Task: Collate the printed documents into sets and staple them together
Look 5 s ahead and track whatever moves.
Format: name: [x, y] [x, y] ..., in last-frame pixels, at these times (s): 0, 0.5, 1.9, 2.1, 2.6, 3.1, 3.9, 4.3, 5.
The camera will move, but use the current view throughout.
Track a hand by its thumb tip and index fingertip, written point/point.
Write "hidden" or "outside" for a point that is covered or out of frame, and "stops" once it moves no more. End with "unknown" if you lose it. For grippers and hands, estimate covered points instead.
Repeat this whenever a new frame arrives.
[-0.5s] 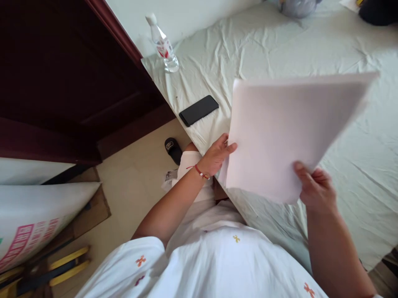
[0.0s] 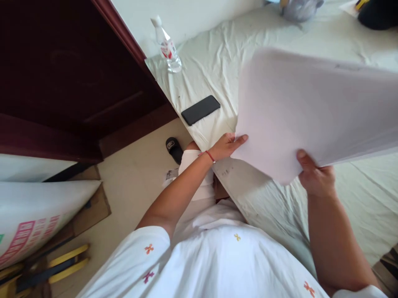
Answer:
stack of printed white papers: [302, 112] [260, 167] [255, 180] [254, 180] [253, 182] [257, 183] [258, 180] stops
left hand: [250, 137]/[232, 149] [234, 154]/[237, 152] [236, 137]/[241, 143] [236, 136]/[241, 142] [234, 138]/[237, 142] [233, 140]/[233, 139] [233, 135]/[233, 131] [233, 133]/[237, 132] [232, 132]/[246, 126]
right hand: [295, 152]/[297, 149] [269, 188]/[266, 179] [277, 160]/[275, 164] [278, 160]/[275, 164] [282, 159]/[277, 161] [276, 153]/[275, 157] stops

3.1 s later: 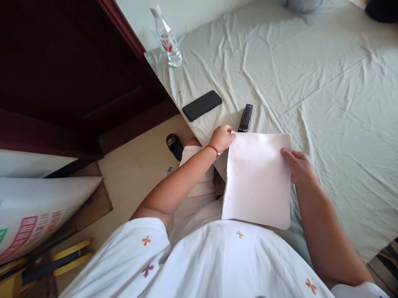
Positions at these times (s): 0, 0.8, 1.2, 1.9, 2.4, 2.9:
stack of printed white papers: [259, 179] [260, 175] [259, 175] [258, 175] [259, 175] [269, 177]
left hand: [235, 135]/[235, 134] [235, 130]/[235, 126] [235, 128]/[239, 128] [235, 127]/[248, 121] [233, 131]/[248, 126] [230, 146]/[235, 145]
right hand: [279, 149]/[277, 153] [279, 147]/[278, 151] [279, 146]/[279, 151] [280, 147]/[279, 151] [281, 147]/[280, 150] [301, 153]/[295, 156]

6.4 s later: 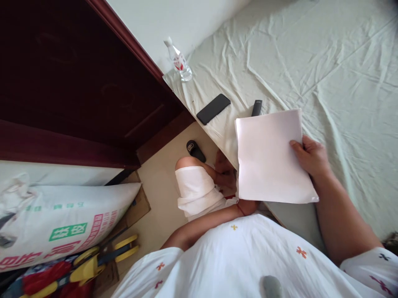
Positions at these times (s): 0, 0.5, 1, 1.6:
stack of printed white papers: hidden [273, 159] [274, 158] [270, 150]
left hand: [263, 201]/[268, 203] [243, 201]/[242, 209] [238, 151]/[235, 145] [244, 144]/[238, 154]

